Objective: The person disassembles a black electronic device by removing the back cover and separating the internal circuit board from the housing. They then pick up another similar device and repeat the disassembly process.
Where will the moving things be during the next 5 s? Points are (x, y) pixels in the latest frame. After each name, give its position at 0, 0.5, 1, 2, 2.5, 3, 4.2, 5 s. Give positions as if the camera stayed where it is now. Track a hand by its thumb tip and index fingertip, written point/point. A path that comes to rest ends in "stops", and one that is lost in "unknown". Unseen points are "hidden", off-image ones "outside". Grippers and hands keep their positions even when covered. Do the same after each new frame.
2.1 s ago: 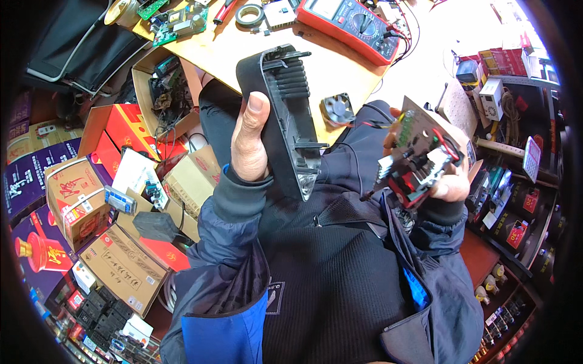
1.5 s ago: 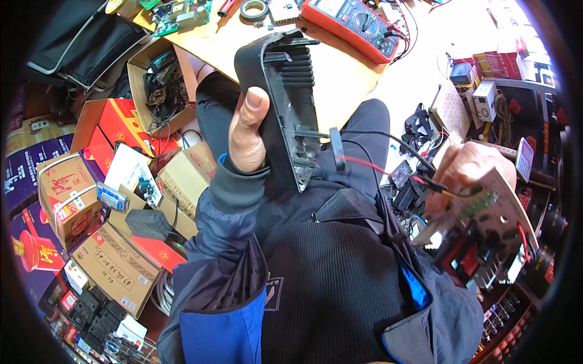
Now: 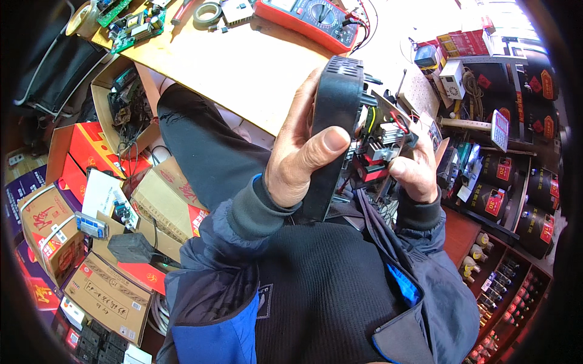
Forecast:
black plastic housing half with screw posts: (333, 135) (333, 137) (336, 136) (291, 118) (303, 142) (303, 145) (331, 140) (327, 142)
circuit board with heat sinks and wired fan: (383, 141) (381, 130) (379, 128) (390, 133) (375, 134) (368, 140) (367, 139) (359, 148)
left hand: (341, 131)/(337, 79) (349, 121)/(335, 74) (350, 119)/(332, 76) (259, 85)/(286, 76) (266, 83)/(304, 85) (281, 77)/(326, 87) (333, 144)/(326, 88) (324, 165)/(325, 104)
right hand: (389, 168)/(376, 106) (395, 151)/(373, 109) (389, 142)/(367, 106) (402, 163)/(378, 100) (373, 171)/(377, 101) (367, 174)/(371, 104) (363, 168)/(365, 106) (353, 181)/(365, 112)

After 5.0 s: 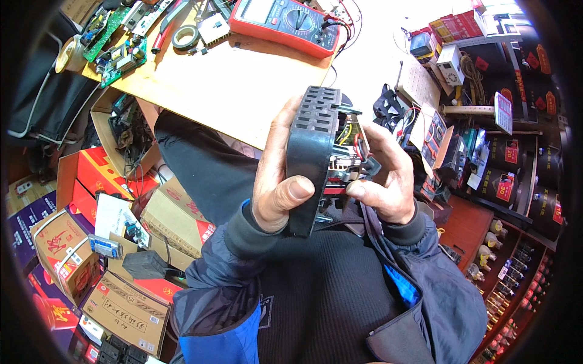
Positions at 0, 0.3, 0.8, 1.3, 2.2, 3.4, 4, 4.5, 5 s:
black plastic housing half with screw posts: (312, 157) (315, 153) (324, 149) (320, 156) (323, 162) (328, 161) (260, 138) (189, 129) (148, 115)
circuit board with heat sinks and wired fan: (349, 157) (353, 150) (357, 145) (365, 150) (378, 155) (370, 151) (378, 155) (387, 156) (397, 133)
left hand: (303, 185)/(311, 114) (308, 182)/(312, 110) (313, 157)/(315, 100) (306, 125)/(325, 93) (300, 119)/(333, 98) (313, 120)/(325, 93) (190, 114)/(231, 86) (117, 142)/(138, 98) (97, 134)/(112, 105)
right hand: (344, 192)/(353, 118) (348, 186)/(355, 113) (351, 179)/(353, 109) (372, 162)/(358, 122) (388, 172)/(365, 127) (376, 165)/(362, 124) (386, 191)/(369, 106) (404, 197)/(390, 102) (413, 174)/(402, 90)

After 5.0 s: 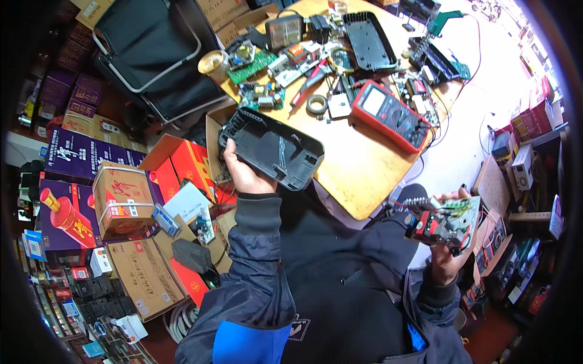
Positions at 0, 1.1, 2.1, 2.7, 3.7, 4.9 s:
black plastic housing half with screw posts: (271, 148) (227, 105) (341, 25) (335, 35) (335, 35) (341, 38)
circuit board with heat sinks and wired fan: (444, 221) (379, 176) (399, 210) (408, 199) (411, 197) (415, 212)
left hand: (226, 140)/(245, 126) (205, 131)/(216, 128) (325, 27)/(327, 29) (339, 70)/(349, 83) (370, 208)/(376, 188) (306, 46)/(306, 54)
right hand: (443, 251)/(459, 189) (372, 198)/(392, 150) (393, 236)/(419, 183) (405, 223)/(424, 171) (418, 221)/(438, 163) (410, 243)/(442, 182)

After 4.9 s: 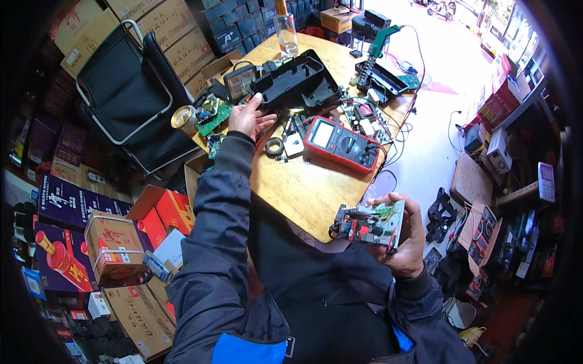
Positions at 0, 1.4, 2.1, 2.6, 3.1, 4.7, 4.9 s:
black plastic housing half with screw posts: (291, 80) (314, 78) (327, 74) (308, 94) (308, 96) (197, 189) (202, 190)
circuit board with heat sinks and wired fan: (369, 225) (369, 228) (366, 229) (364, 227) (363, 229) (314, 177) (318, 183)
black plastic housing cover: (317, 95) (317, 95) (317, 95) (314, 65) (305, 67) (166, 160) (171, 160)
left hand: (259, 94)/(262, 101) (297, 93)/(308, 100) (309, 84)/(307, 98) (275, 92)/(270, 103) (279, 98)/(275, 105) (169, 213)/(170, 201) (172, 214)/(173, 202)
right hand: (369, 253)/(391, 193) (361, 257)/(384, 202) (356, 256)/(379, 203) (353, 256)/(376, 202) (353, 257)/(375, 203) (318, 185)/(326, 151) (332, 194)/(339, 158)

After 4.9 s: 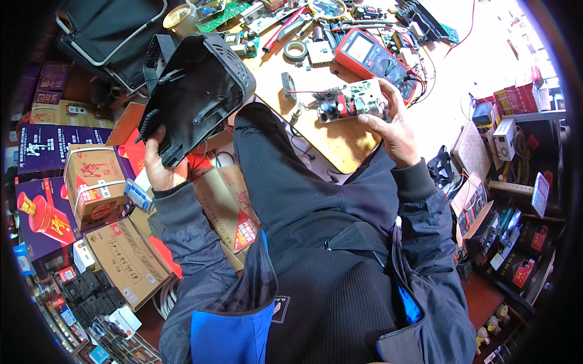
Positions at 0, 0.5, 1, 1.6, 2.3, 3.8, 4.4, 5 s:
black plastic housing half with screw posts: (196, 98) (217, 102) (291, 188) (405, 195) (414, 177) hidden hidden hidden
circuit board with heat sinks and wired fan: (349, 102) (352, 114) stops
black plastic housing cover: (159, 59) (174, 53) (271, 62) (432, 158) hidden hidden hidden hidden
left hand: (156, 131)/(157, 117) (165, 129)/(169, 111) (215, 148)/(228, 124) (397, 145)/(404, 141) (392, 149)/(396, 133) (365, 166)/(377, 161) (345, 148)/(356, 141) (268, 112)/(281, 111)
right hand: (362, 118)/(372, 80) (369, 136)/(382, 107) (426, 154)/(420, 129) (466, 178)/(456, 168) (439, 213)/(431, 196) (356, 238)/(354, 240) (377, 236)/(382, 237) (411, 237)/(419, 243)

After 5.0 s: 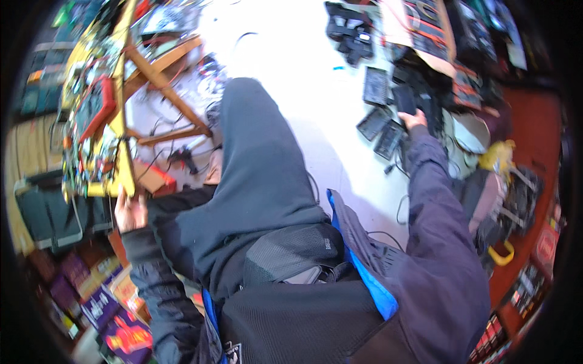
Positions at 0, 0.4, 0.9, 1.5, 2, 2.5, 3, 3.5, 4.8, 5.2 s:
closed black charger with cable: (404, 100) (404, 101) (395, 125) (540, 168) (474, 132) (46, 142) (112, 196) hidden (99, 240) (115, 226)
left hand: (118, 189)/(126, 176) (119, 188)/(126, 179) (118, 187)/(125, 177) (121, 182)/(128, 170) (146, 180)/(158, 173) (69, 258)/(68, 173) (94, 236)/(86, 189) unknown
right hand: (398, 114)/(416, 110) (398, 119)/(418, 110) (390, 144)/(408, 135) (523, 181)/(525, 167) unknown

